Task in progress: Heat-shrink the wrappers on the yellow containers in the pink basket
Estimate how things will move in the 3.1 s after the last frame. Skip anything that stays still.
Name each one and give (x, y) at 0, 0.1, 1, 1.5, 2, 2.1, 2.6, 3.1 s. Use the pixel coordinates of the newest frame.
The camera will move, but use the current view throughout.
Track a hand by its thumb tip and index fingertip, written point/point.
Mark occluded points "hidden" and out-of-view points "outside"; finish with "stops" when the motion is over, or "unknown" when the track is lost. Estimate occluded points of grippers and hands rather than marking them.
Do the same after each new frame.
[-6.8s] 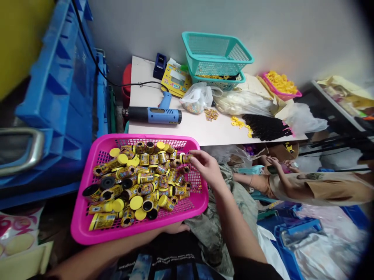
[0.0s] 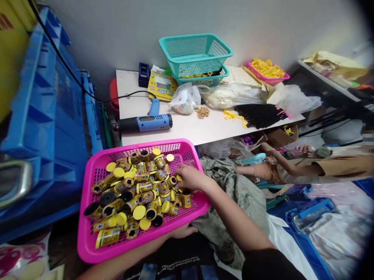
small yellow container: (179, 177) (182, 173) (190, 185) (218, 175) hidden hidden hidden hidden
small yellow container: hidden hidden hidden hidden (174, 174) (182, 170) (193, 176) hidden
right hand: (177, 190)/(174, 177) (178, 182)/(175, 171) (193, 190)/(200, 181) (217, 178)/(220, 171) (172, 180)/(171, 170) (178, 175)/(176, 165) (195, 182)/(193, 168) (184, 178)/(184, 177)

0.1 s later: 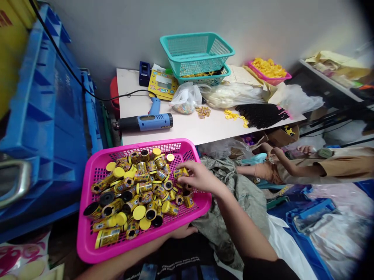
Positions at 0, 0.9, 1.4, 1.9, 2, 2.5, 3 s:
small yellow container: (182, 173) (190, 185) (219, 175) hidden hidden hidden hidden
small yellow container: hidden hidden hidden (174, 174) (183, 170) (194, 176) hidden
right hand: (178, 182)/(175, 171) (194, 191)/(200, 182) (217, 178)/(220, 171) (172, 180)/(172, 170) (178, 175)/(176, 165) (196, 183)/(193, 168) (184, 178)/(184, 177)

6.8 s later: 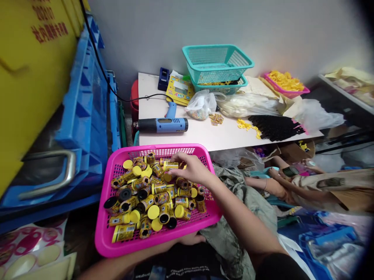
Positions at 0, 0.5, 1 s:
small yellow container: (171, 166) (190, 178) (207, 188)
right hand: (168, 174)/(169, 163) (186, 191)/(196, 178) (213, 197)/(216, 201)

